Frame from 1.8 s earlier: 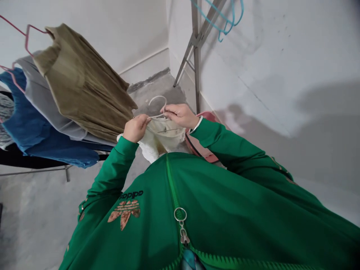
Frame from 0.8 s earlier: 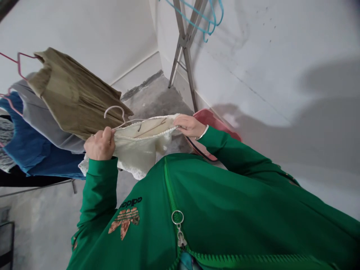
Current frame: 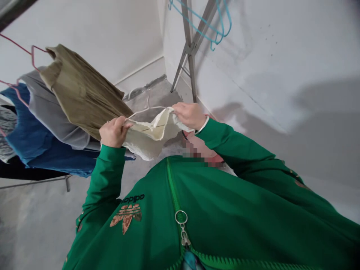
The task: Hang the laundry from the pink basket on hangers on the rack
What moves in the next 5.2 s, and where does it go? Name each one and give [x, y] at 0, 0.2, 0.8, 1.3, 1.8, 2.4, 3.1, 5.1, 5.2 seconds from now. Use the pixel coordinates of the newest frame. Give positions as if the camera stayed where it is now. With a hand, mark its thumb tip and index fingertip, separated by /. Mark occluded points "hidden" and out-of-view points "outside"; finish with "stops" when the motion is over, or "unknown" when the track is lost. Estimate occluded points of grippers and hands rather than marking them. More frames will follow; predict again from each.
cream lace top: [150, 137] [156, 133] [160, 131] [152, 132] [169, 133] [155, 101] [122, 102] [123, 93] [123, 93]
pale pink hanger: [148, 115] [155, 107] [156, 105] [143, 104] [147, 110] [96, 41] [59, 39] hidden hidden
white short-sleeved top: hidden hidden hidden hidden hidden hidden hidden [198, 119] [189, 119]
left hand: [130, 122]/[125, 122] [121, 130]/[116, 129] [131, 118]/[131, 119] [114, 110]/[113, 117] [118, 119]/[120, 115] [143, 145]/[144, 139] [148, 155]/[150, 151] [184, 118]/[196, 126] [182, 114]/[192, 119]
right hand: [172, 112]/[170, 112] [184, 104]/[180, 102] [182, 102]/[177, 99] [190, 106]/[186, 100] [185, 118]/[192, 123] [141, 72]/[151, 78] [108, 80]/[111, 82] [213, 134]/[203, 138] [209, 139]/[200, 143]

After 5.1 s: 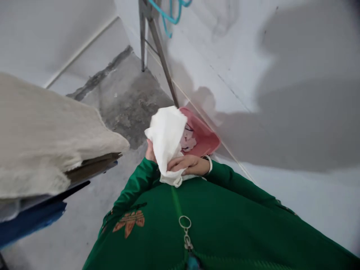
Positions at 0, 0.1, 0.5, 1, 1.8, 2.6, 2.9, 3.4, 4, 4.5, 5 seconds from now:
white short-sleeved top: [167, 141] [155, 146] [135, 186] [111, 229] [100, 231] [131, 230] [130, 223] [146, 193] [129, 214] [116, 214] [106, 230]
left hand: [151, 139]/[168, 141] [145, 139]/[161, 136] unknown
right hand: [183, 175]/[173, 173] [179, 185]/[170, 185] [155, 199]/[141, 155] [125, 222]/[125, 203] outside [111, 233]/[117, 205] [129, 203]/[128, 192] outside/[113, 223] [142, 226]/[155, 189] [143, 180]/[158, 161] [150, 216]/[141, 199]

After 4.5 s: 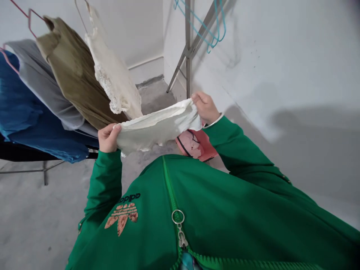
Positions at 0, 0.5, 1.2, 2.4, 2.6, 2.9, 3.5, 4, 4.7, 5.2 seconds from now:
white short-sleeved top: [157, 128] [150, 133] [150, 128] [146, 155] [147, 155] [154, 147] [152, 134] [152, 136] [153, 141] [142, 149]
blue hanger: [200, 24] [200, 24] [200, 24] outside outside outside [199, 115] [179, 131] [159, 122] [156, 123]
left hand: [120, 125]/[118, 130] [106, 122]/[105, 128] [111, 122]/[112, 128] [147, 137]/[145, 145] [146, 139]/[145, 146] [145, 136]/[146, 140] [146, 120]/[146, 122] [152, 130]/[153, 132] [138, 130]/[138, 131] [134, 132]/[134, 136]
right hand: [191, 94]/[192, 103] [183, 128]/[176, 123] [173, 115]/[173, 112] [199, 20]/[204, 12] [204, 13]/[204, 12] [208, 13]/[208, 25] [197, 118]/[190, 118] [180, 133]/[176, 136] [170, 123]/[172, 123] [154, 148]/[144, 146]

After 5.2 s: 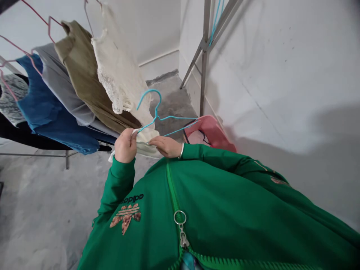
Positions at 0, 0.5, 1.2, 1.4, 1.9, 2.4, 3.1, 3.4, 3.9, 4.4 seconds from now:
white short-sleeved top: [145, 149] [147, 145] [150, 136] [145, 135] [148, 140] [154, 140] [164, 128] [157, 133] [205, 120] [148, 54]
blue hanger: [157, 125] [151, 127] [136, 124] [135, 123] [127, 129] [139, 126] [151, 114] [155, 115] [196, 63] outside
left hand: [137, 132]/[138, 135] [132, 134]/[134, 137] [123, 131]/[122, 132] [120, 129]/[121, 131] [115, 134]/[116, 137] [125, 132]/[126, 131] [126, 127]/[128, 130] [125, 127]/[127, 130] [144, 135]/[147, 132] [142, 146]/[145, 144]
right hand: [157, 148]/[147, 145] [163, 152]/[162, 148] [183, 135]/[178, 129] [178, 124]/[176, 115] [178, 124]/[173, 120] [175, 120]/[173, 121] [192, 109]/[188, 111] [189, 122]/[187, 117] [235, 88]/[227, 95] [158, 30]/[162, 40]

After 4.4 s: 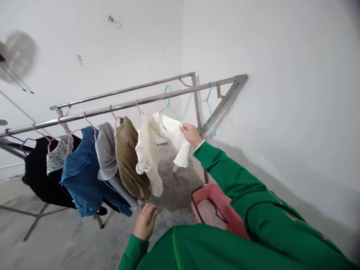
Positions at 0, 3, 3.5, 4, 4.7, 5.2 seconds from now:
white short-sleeved top: [172, 137] [173, 147] stops
white top with blue trim: [211, 214] [172, 194] [190, 201] [186, 214] [170, 199] [165, 210]
right hand: [180, 128]/[182, 132] [179, 196]/[174, 191] [189, 193]/[185, 190] [196, 210]/[189, 205] [216, 126]/[223, 119] [221, 127]/[220, 130]

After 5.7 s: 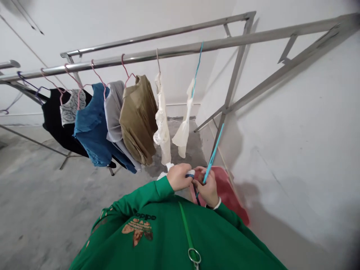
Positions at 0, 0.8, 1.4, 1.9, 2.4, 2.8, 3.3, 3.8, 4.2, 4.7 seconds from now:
white top with blue trim: [179, 173] [170, 177] [168, 174] [176, 181] [163, 177] [163, 175] [165, 173] [164, 168] [167, 167] [168, 176]
blue hanger: [211, 161] [221, 170] [194, 186] [186, 173] [183, 164] [173, 165] [159, 162] [155, 156] [158, 159] [167, 164]
left hand: [187, 177]/[188, 177] [176, 162]/[174, 165] [172, 166]/[168, 169] [172, 168]/[172, 167] [168, 163]/[166, 166] [158, 163]/[156, 167] [146, 163]/[146, 163] [145, 156]/[145, 157] [146, 159]/[148, 159] [153, 162]/[155, 161]
right hand: [193, 177]/[196, 172] [232, 176]/[228, 166] [197, 181]/[190, 179] [189, 168]/[187, 165] [169, 179]/[164, 168] [179, 182]/[174, 173] [194, 174]/[194, 173] [202, 171]/[201, 159] [198, 161]/[195, 160] [188, 172]/[182, 168]

